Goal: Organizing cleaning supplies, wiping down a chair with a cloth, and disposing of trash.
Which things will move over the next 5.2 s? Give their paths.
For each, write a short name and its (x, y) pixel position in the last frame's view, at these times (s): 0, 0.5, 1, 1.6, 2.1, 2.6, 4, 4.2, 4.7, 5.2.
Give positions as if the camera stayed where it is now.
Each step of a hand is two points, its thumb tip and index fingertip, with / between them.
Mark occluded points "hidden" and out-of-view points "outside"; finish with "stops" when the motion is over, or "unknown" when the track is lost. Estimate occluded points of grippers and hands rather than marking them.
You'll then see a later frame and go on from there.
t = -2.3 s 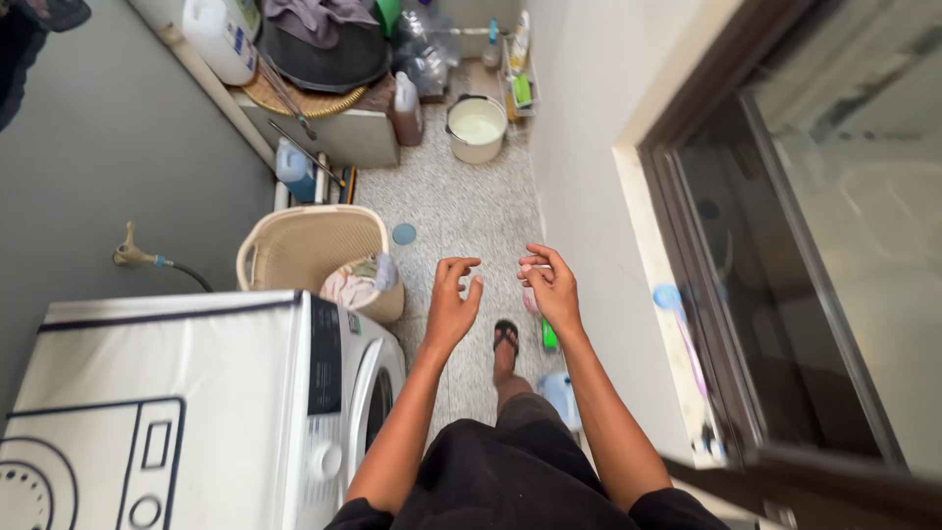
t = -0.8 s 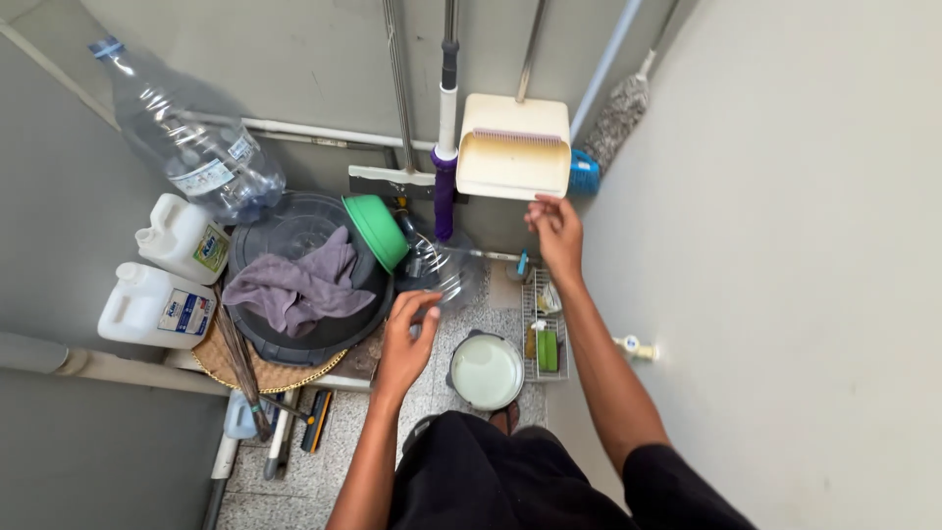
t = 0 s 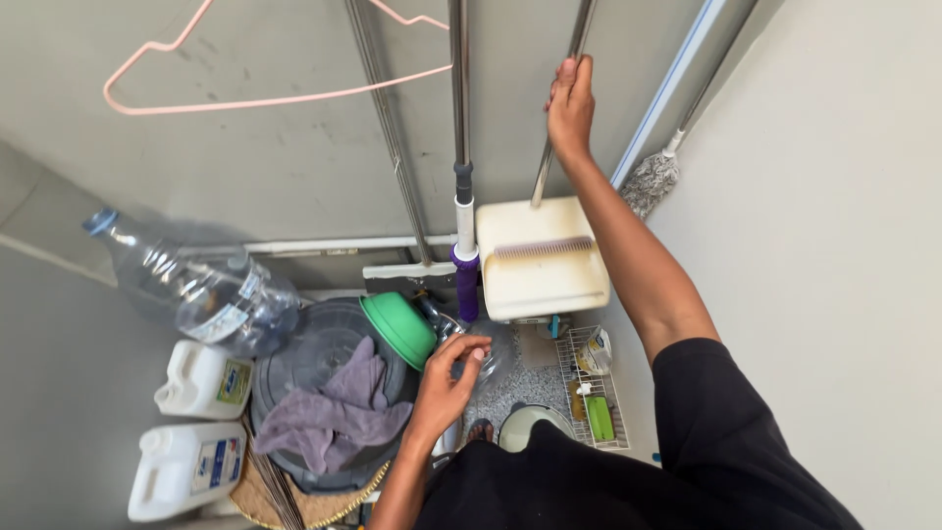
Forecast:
cream long-handled dustpan: (542, 253) (540, 333) (514, 361) (488, 385) (501, 401) outside outside outside outside outside
blue and yellow broom: (658, 103) (658, 103) (658, 103) (608, 230) (660, 456) outside hidden hidden hidden hidden
left hand: (481, 351)/(487, 342) (514, 285)/(492, 250) (485, 312)/(480, 323) (462, 341)/(463, 349) (489, 374)/(486, 380) outside outside outside unknown
right hand: (569, 59)/(561, 74) (534, 206)/(512, 213) (614, 157)/(671, 144) (650, 158)/(642, 187) (682, 427)/(671, 460) outside unknown

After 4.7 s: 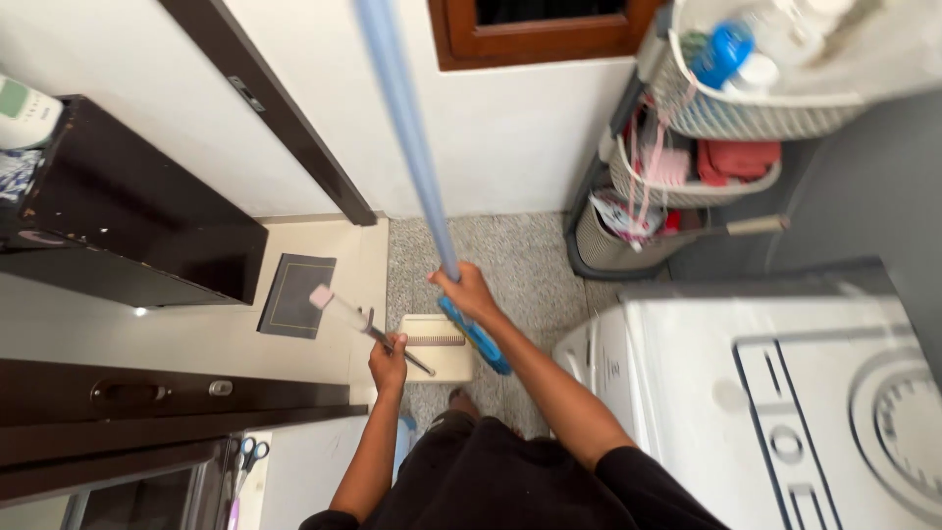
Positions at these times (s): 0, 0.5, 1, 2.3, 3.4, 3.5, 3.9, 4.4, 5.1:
cream long-handled dustpan: (436, 349) (413, 332) (401, 333) (402, 324) (400, 334) stops
blue and yellow broom: (453, 277) (372, 216) (333, 186) (199, 235) (141, 250) (160, 255) (143, 273) (125, 287) (140, 295)
left hand: (404, 335)/(399, 338) (376, 292)/(373, 301) (365, 297)/(366, 305) (396, 282)/(406, 292) (124, 253)/(129, 243) (171, 247)/(169, 234) (278, 215)/(253, 223) (171, 246)/(185, 256) (182, 245)/(201, 249)
right hand: (432, 274)/(440, 285) (359, 223)/(370, 231) (326, 199)/(333, 204) (200, 239)/(214, 238) (165, 251)/(145, 266) (167, 264)/(149, 272) (117, 287)/(130, 285) (131, 270)/(140, 272) outside

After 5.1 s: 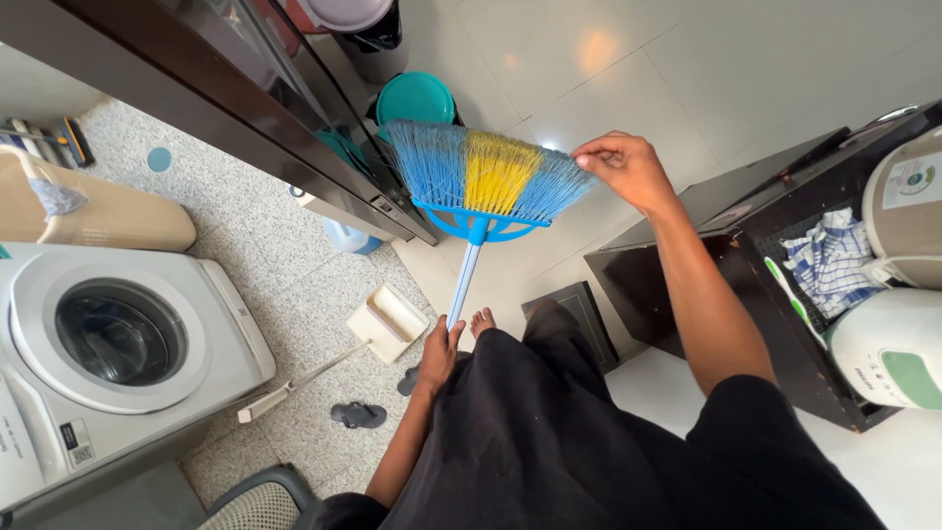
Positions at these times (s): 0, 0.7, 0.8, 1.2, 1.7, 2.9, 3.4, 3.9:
blue and yellow broom: (475, 243) (519, 187) (523, 185) (538, 159) (535, 130) (553, 123) (555, 121) (544, 117)
left hand: (462, 322)/(453, 327) (512, 265)/(503, 276) (518, 261)/(510, 271) (537, 231)/(528, 239) (522, 207)/(513, 216) (530, 203)/(518, 205) (533, 204)/(524, 206) (530, 199)/(518, 201)
right hand: (581, 157)/(574, 151) (597, 69)/(601, 67) (613, 23)/(612, 27) (585, 32)/(581, 33) outside outside outside outside

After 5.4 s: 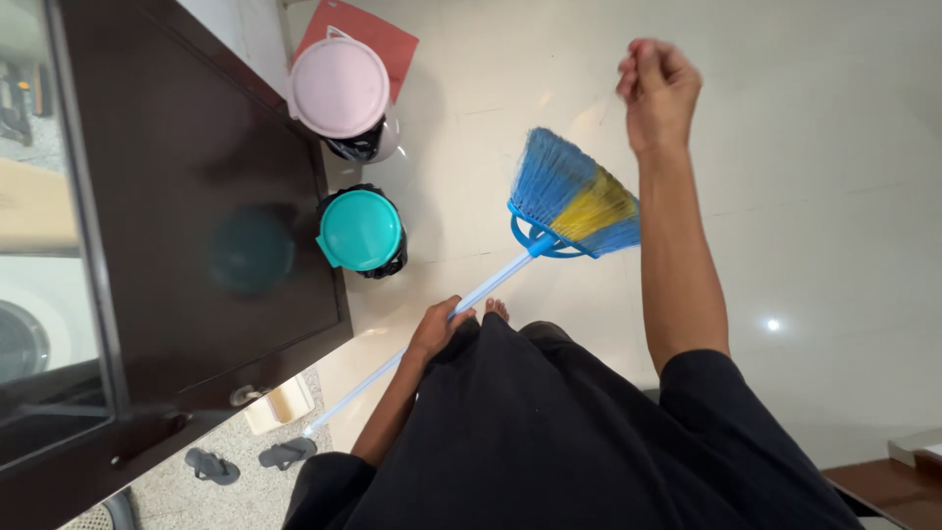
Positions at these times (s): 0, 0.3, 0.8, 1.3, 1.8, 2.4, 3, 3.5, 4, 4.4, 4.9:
blue and yellow broom: (533, 250) (537, 196) (501, 103) (497, 3) outside outside (476, 84) (530, 168) (572, 226) (570, 225) (540, 213)
left hand: (472, 312)/(462, 314) (480, 274)/(472, 272) (460, 203)/(449, 202) (467, 133)/(458, 141) (514, 73)/(506, 83) (514, 87)/(513, 101) (548, 152)/(553, 166) (599, 191)/(602, 196) (628, 212)/(634, 213) (627, 214)/(638, 214) (601, 203)/(614, 204)
right hand: (646, 45)/(638, 56) (587, 11)/(575, 1) outside outside outside outside outside (395, 125)/(400, 140) (442, 171)/(430, 192) (387, 159)/(395, 167) (417, 128)/(414, 157)

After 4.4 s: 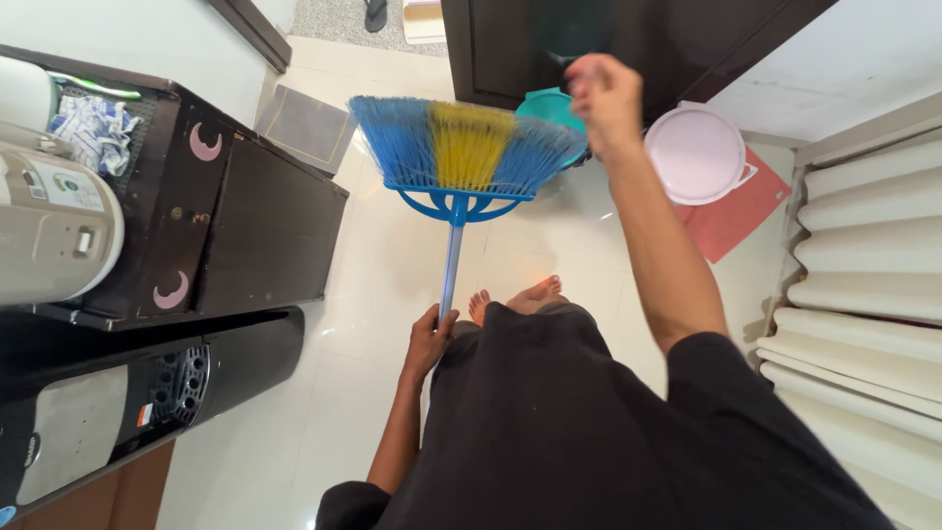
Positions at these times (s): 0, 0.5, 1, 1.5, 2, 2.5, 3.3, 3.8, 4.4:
blue and yellow broom: (458, 224) (489, 194) (545, 114) (506, 101) (466, 64) (436, 115) (432, 94) (488, 51) (488, 51)
left hand: (455, 312)/(452, 324) (475, 292)/(469, 307) (506, 246)/(503, 261) (468, 235)/(461, 250) (452, 216)/(452, 236) (434, 239)/(437, 249) (413, 163)/(417, 166) (432, 125)/(433, 114) (418, 128)/(426, 109)
right hand: (578, 68)/(569, 74) (597, 109)/(571, 93) (642, 46)/(631, 56) (633, 3)/(625, 1) (582, 54)/(570, 47) (558, 8)/(562, 16) (445, 104)/(438, 100) (441, 150)/(431, 155) (458, 146)/(438, 131)

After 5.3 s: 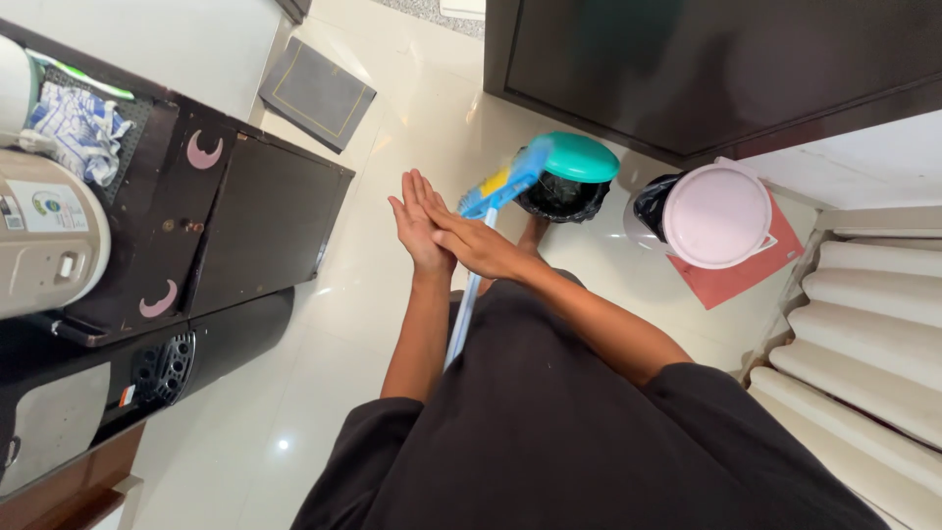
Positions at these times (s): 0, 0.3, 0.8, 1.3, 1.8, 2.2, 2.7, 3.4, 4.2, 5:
blue and yellow broom: (490, 218) (490, 218) (490, 218) (490, 218) (490, 218) (484, 234) (480, 243) (500, 233) (539, 221) (711, 255)
teal pedal bin with black liner: (567, 177) (567, 177) (567, 177) (567, 177) (567, 177) (567, 177) (567, 177) (609, 74) (697, 61) outside
left hand: (390, 201)/(407, 172) (400, 193)/(424, 159) (455, 193)/(444, 156) (425, 189)/(437, 163) (370, 206)/(356, 195) (459, 257)/(460, 262) (453, 305)/(453, 301) (471, 289)/(466, 293) (489, 284)/(481, 287) (585, 290)/(575, 290)
right hand: (439, 235)/(427, 205) (462, 230)/(440, 221) (473, 180)/(483, 148) (425, 208)/(415, 195) (422, 259)/(421, 241) (497, 232)/(496, 228) (559, 213)/(571, 203) (578, 190)/(604, 206) (593, 197)/(602, 201) (805, 247)/(803, 251)

